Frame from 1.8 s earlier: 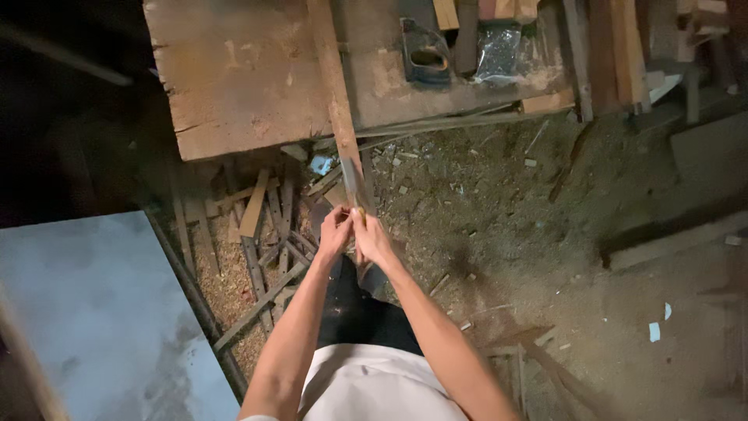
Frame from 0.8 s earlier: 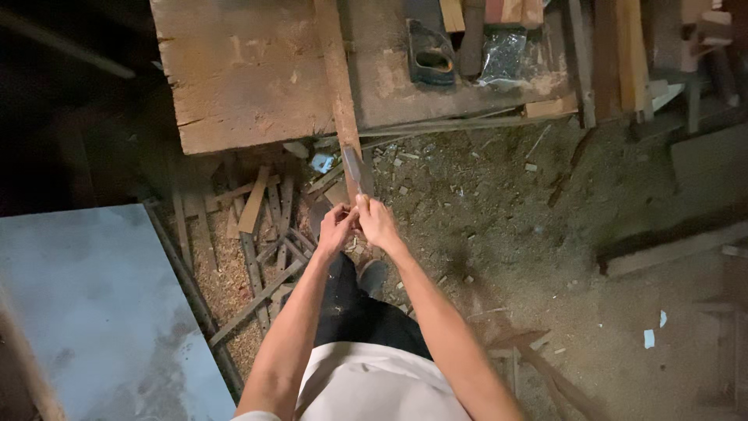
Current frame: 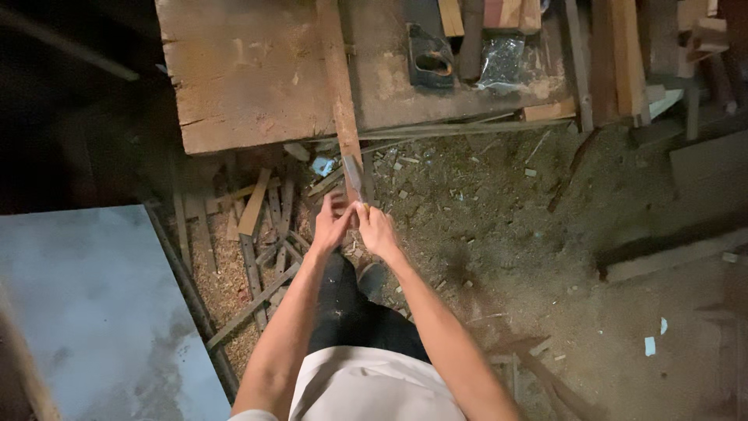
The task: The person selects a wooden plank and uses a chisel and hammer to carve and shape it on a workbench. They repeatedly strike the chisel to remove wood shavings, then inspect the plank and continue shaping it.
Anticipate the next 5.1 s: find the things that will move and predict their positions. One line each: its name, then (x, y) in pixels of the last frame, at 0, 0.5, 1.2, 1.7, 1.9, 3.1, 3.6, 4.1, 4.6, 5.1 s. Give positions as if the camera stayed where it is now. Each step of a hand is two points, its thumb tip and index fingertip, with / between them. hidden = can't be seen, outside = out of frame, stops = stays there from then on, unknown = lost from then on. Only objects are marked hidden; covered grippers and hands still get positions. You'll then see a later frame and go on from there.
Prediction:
yellow-handled chisel: (358, 192) (359, 196) (360, 197) (357, 178) (362, 192) (353, 183) (357, 185) (349, 192) (353, 207) (351, 186)
long narrow wooden plank: (344, 115) (341, 118) (345, 121) (345, 119) (345, 118) (338, 113) (339, 108) (334, 112) (331, 114) (328, 100)
left hand: (353, 204)/(341, 192) (351, 202)/(342, 177) (352, 203)/(344, 182) (354, 206)/(344, 185) (353, 206)/(344, 185) (347, 192)/(335, 169) (351, 196)/(340, 176) (341, 199)/(324, 168) (331, 174)/(316, 139) (335, 173)/(323, 138)
right hand: (359, 206)/(362, 215) (362, 210)/(365, 219) (364, 208)/(366, 218) (359, 194)/(361, 203) (362, 203)/(368, 215) (357, 195)/(361, 206) (360, 197)/(366, 211) (350, 204)/(358, 220) (353, 224)/(358, 228) (353, 203)/(359, 212)

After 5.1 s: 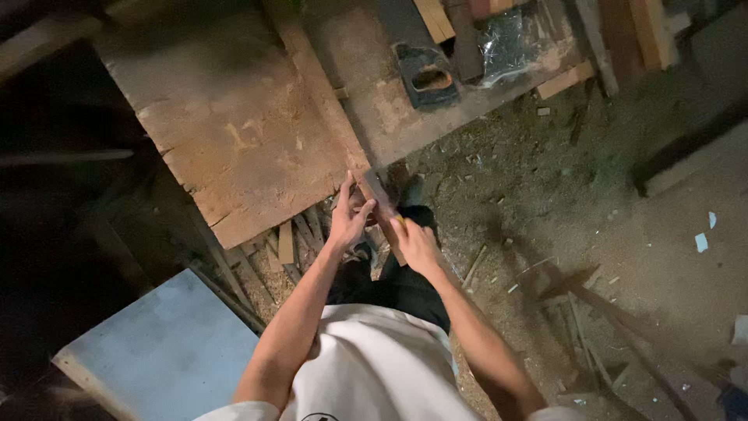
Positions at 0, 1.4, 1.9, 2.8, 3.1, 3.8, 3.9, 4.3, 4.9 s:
yellow-handled chisel: (388, 207) (374, 182) (355, 146) (356, 161) (353, 152) (354, 154) (355, 154) (352, 150) (348, 152)
long narrow wooden plank: (342, 136) (338, 121) (332, 120) (329, 122) (329, 124) (324, 111) stops
left hand: (371, 203)/(349, 173) (370, 202)/(352, 172) (350, 177)/(344, 165) (348, 175)/(337, 154) (346, 173)/(336, 155) (360, 158)/(359, 163) (361, 159)/(361, 168) (355, 150)/(364, 168) (370, 152)/(342, 126)
right hand: (395, 224)/(402, 228) (377, 196)/(381, 200) (357, 160)/(369, 171) (361, 173)/(374, 182) (357, 167)/(373, 177) (363, 177)/(374, 180) (366, 178)/(371, 177) (365, 183)/(368, 173) (359, 182)/(368, 158)

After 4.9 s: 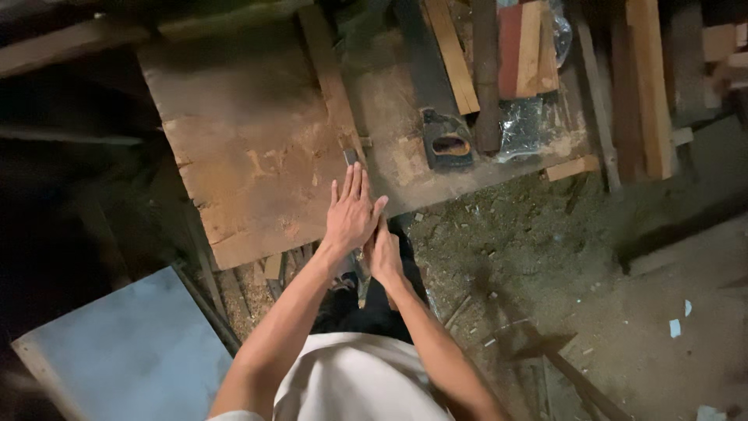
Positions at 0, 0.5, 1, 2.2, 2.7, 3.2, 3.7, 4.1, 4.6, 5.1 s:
yellow-handled chisel: (362, 193) (361, 193) (362, 195) (360, 183) (354, 167) (353, 167) (352, 154) stops
left hand: (384, 197)/(361, 167) (375, 192)/(355, 162) (340, 206)/(360, 166) (337, 189)/(358, 147) (337, 182)/(349, 137) (336, 179)/(345, 137) (333, 175)/(347, 134) (332, 163)/(345, 124) (334, 163)/(345, 122) (336, 174)/(346, 130)
right hand: (368, 224)/(380, 201) (371, 226)/(383, 201) (363, 224)/(369, 195) (363, 215)/(369, 185) (358, 193)/(362, 164) (354, 199)/(359, 168) (356, 192)/(359, 162) stops

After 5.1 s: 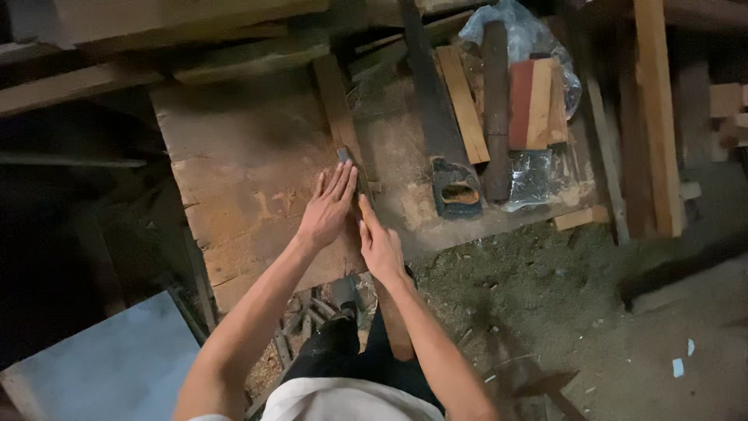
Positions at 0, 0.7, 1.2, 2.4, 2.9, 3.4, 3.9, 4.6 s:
left hand: (341, 208)/(353, 167) (333, 139)/(330, 134) (332, 141)/(330, 135) (336, 146)/(342, 133) (334, 142)/(335, 133) (335, 118)/(327, 123) (339, 137)/(335, 128) (352, 192)/(347, 184)
right hand: (362, 224)/(365, 196) (373, 224)/(375, 194) (375, 215)/(373, 185) (375, 216)/(377, 188) (374, 216)/(375, 188) (380, 229)/(380, 191) (376, 226)/(380, 198) (368, 219)/(372, 193)

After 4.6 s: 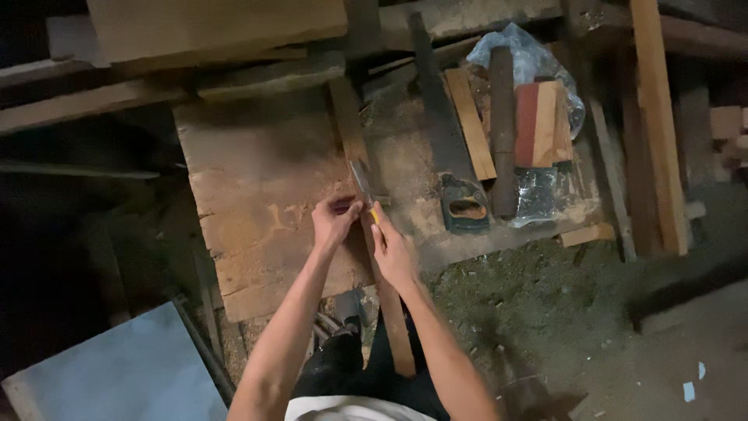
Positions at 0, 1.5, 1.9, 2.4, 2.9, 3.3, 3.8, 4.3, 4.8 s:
yellow-handled chisel: (368, 199) (368, 195) (366, 196) (371, 205) (349, 152) (374, 199) (368, 206) (373, 213) (406, 238)
right hand: (375, 229)/(378, 204) (373, 222)/(375, 197) (372, 221)/(374, 197) (377, 235)/(379, 209) (355, 173)/(355, 148) (380, 227)/(380, 201) (374, 234)/(376, 207) (382, 242)/(383, 217) (411, 267)/(416, 241)

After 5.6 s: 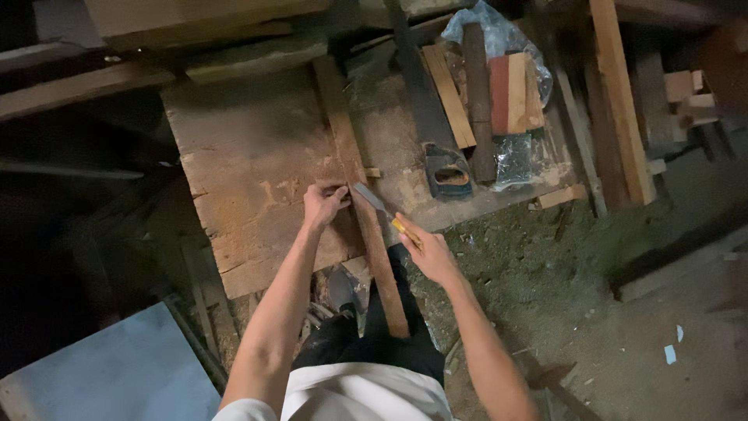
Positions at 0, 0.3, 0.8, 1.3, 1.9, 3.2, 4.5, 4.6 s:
yellow-handled chisel: (388, 214) (383, 207) (374, 203) (380, 209) (361, 174) (404, 226) (374, 259) (373, 255)
long narrow wooden plank: (359, 194) (363, 191) (360, 191) (357, 192) (357, 185) (351, 179) (350, 188) (350, 185)
left hand: (344, 188)/(345, 184) (346, 195)/(347, 192) (345, 194)/(347, 192) (342, 193)/(344, 190) (343, 197)/(345, 188) (367, 220)/(345, 204) (365, 245)/(363, 244) (364, 242)/(362, 241)
right hand: (403, 235)/(400, 210) (392, 227)/(394, 203) (386, 226)/(386, 203) (388, 230)/(389, 208) (370, 200)/(372, 177) (416, 249)/(422, 240) (380, 284)/(384, 280) (380, 285)/(384, 282)

